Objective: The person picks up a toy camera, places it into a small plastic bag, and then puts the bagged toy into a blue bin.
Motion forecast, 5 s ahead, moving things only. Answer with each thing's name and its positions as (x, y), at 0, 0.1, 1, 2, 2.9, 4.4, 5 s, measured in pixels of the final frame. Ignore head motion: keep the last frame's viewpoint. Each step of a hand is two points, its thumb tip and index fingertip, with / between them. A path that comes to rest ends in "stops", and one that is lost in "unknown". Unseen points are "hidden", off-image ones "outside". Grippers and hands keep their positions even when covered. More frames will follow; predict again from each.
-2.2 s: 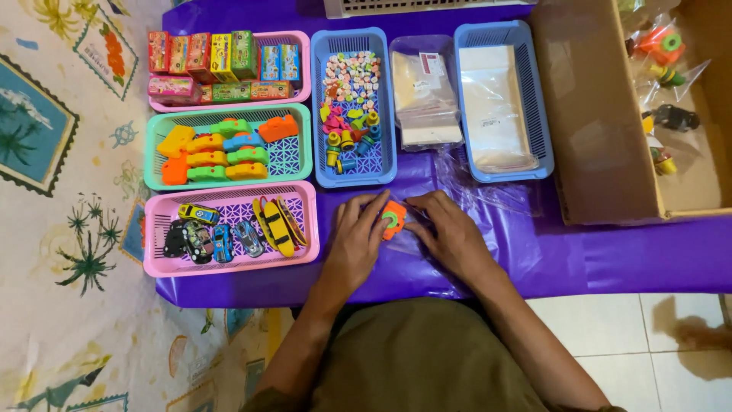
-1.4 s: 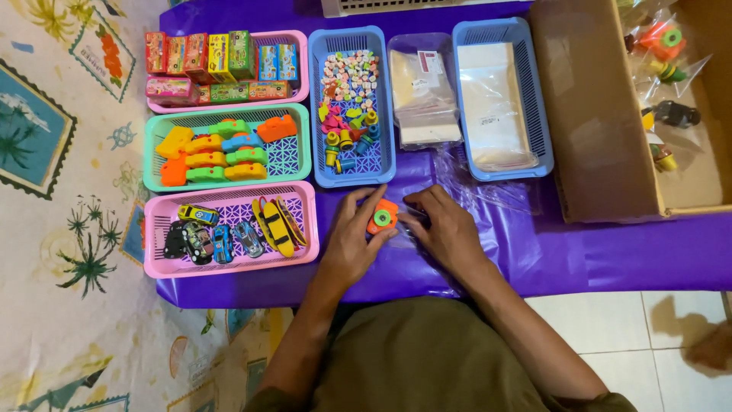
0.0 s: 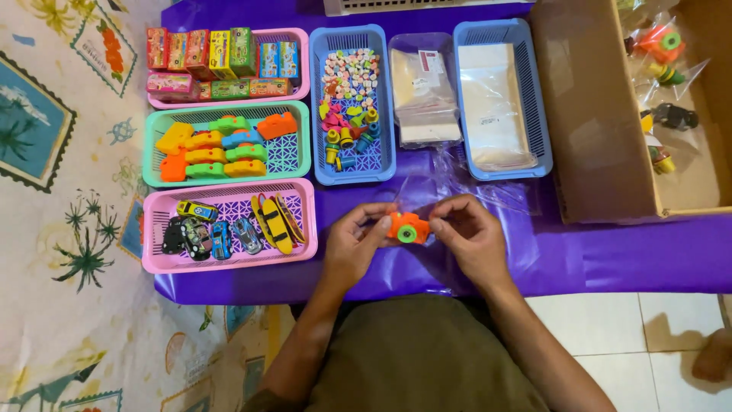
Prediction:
orange toy camera with green lens: (408, 229) (409, 231) (402, 237) (410, 256) stops
small clear plastic bag: (412, 221) (411, 223) (403, 227) (410, 242) stops
left hand: (389, 219)/(394, 206) (389, 220)/(394, 207) (380, 217)/(384, 217) (393, 225)/(393, 223) (389, 225)/(392, 224) (398, 239)/(410, 238) (390, 261)/(405, 241)
right hand: (433, 223)/(439, 214) (429, 218)/(434, 215) (436, 218)/(438, 224) (435, 226)/(440, 223) (433, 227)/(439, 225) (433, 229)/(446, 208) (390, 219)/(390, 216)

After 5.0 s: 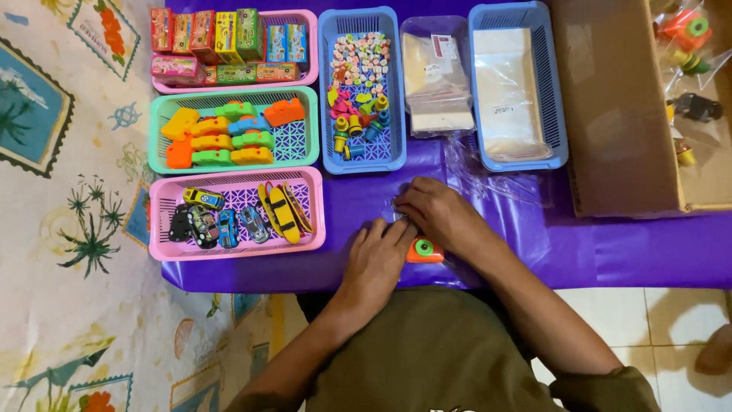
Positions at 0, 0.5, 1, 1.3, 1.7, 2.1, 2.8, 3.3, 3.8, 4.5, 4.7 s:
thin clear adhesive backing strip: hidden hidden hidden hidden hidden hidden (412, 213) (464, 179) (476, 171) (459, 147) (459, 152)
right hand: (400, 210)/(400, 206) (392, 204)/(395, 202) (396, 208)/(395, 204) (391, 213)/(394, 208) (396, 206)/(394, 203) (393, 212)/(398, 208) (403, 194)/(409, 190) (479, 166)/(484, 163) (491, 174)/(493, 178) (477, 150)/(466, 147) (448, 192)/(445, 188)

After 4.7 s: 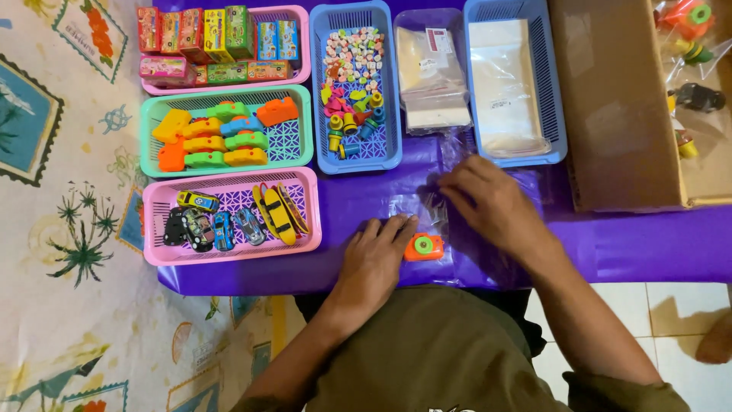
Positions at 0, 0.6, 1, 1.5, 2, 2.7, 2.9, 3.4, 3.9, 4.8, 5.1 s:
left hand: (392, 253)/(415, 223) (399, 225)/(408, 209) (402, 218)/(398, 193) (402, 218)/(399, 193) (403, 218)/(398, 200) (400, 216)/(404, 213) (396, 217)/(403, 220) (396, 225)/(402, 225) (397, 227)/(403, 224) (394, 230)/(400, 226) (392, 231)/(400, 225)
right hand: (444, 190)/(441, 186) (427, 220)/(428, 215) (430, 217)/(432, 208) (430, 216)/(429, 195) (430, 217)/(430, 201) (430, 213)/(429, 210) (431, 215)/(428, 212) (433, 219)/(428, 218) (435, 227)/(428, 222) (440, 231)/(431, 225) (441, 233)/(432, 225)

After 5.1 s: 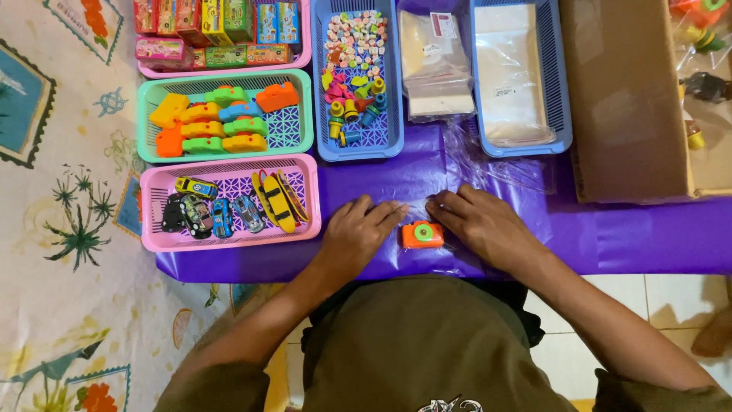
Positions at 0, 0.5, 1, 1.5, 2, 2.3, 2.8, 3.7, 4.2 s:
left hand: (392, 219)/(400, 212) (388, 220)/(397, 212) (381, 205)/(400, 192) (407, 210)/(403, 206) (407, 213)/(407, 205) (419, 217)/(419, 198) (414, 215)/(412, 204) (418, 226)/(421, 199) (410, 221)/(416, 201)
right hand: (441, 221)/(432, 213) (462, 216)/(444, 211) (444, 201)/(439, 185) (433, 202)/(432, 195) (445, 204)/(439, 202) (425, 218)/(423, 200) (457, 204)/(453, 193) (428, 224)/(430, 201) (440, 226)/(441, 199)

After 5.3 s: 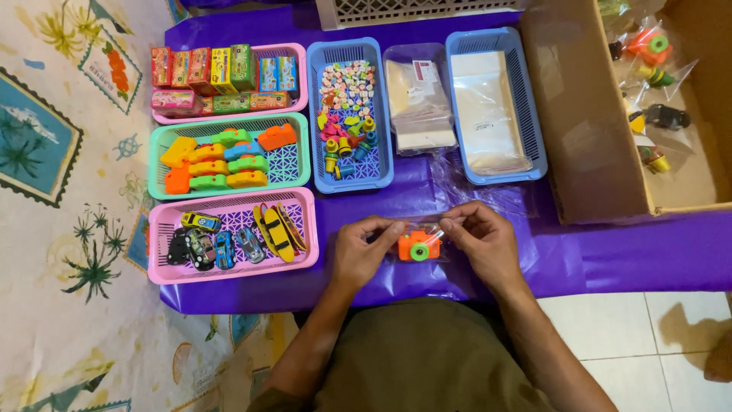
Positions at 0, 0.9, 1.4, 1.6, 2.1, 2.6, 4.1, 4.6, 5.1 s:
orange toy camera with green lens: (419, 247) (423, 256) (425, 253) (423, 252) (424, 239) (418, 234) (645, 114) (640, 119) (640, 119)
small clear plastic bag: (419, 240) (423, 246) (425, 244) (423, 244) (423, 229) (419, 221) (653, 119) (644, 120) (644, 120)
left hand: (402, 224)/(404, 224) (410, 231)/(412, 231) (408, 231)/(412, 231) (408, 227)/(413, 222) (418, 246)/(410, 227) (410, 243)/(400, 224) (426, 241)/(431, 224) (425, 237)/(431, 219) (417, 239)/(424, 222)
right hand: (444, 222)/(447, 212) (426, 239)/(432, 217) (435, 235)/(437, 214) (426, 241)/(427, 228) (430, 248)/(432, 225) (433, 250)/(437, 227) (711, 123)/(730, 159) (532, 178)/(515, 167) (444, 139)/(440, 127)

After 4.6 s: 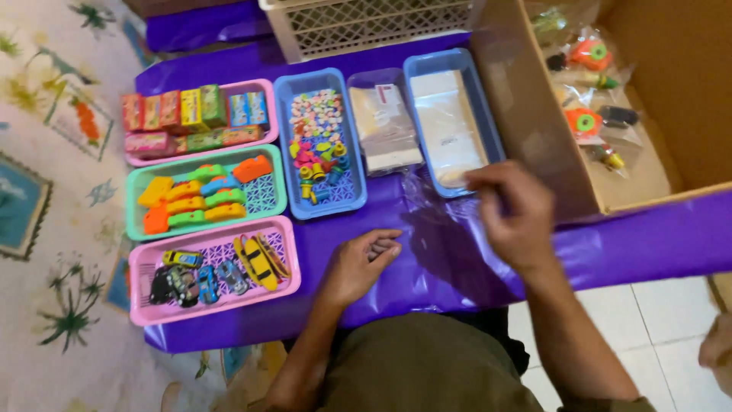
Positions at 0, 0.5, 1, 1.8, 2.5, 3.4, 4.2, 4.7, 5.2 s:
left hand: (394, 251)/(398, 233) (385, 255)/(391, 237) (384, 253)/(389, 236) (381, 251)/(387, 232) (383, 251)/(390, 233) (432, 211)/(429, 188) (445, 184)/(442, 170) (462, 186)/(451, 169) (462, 197)/(450, 170)
right hand: (482, 187)/(464, 178) (401, 155)/(395, 145) (390, 149)/(385, 140) (477, 183)/(454, 180) (448, 191)/(447, 189) (451, 181)/(445, 172) (457, 172)/(450, 165) (467, 176)/(466, 172) (475, 176)/(474, 180)

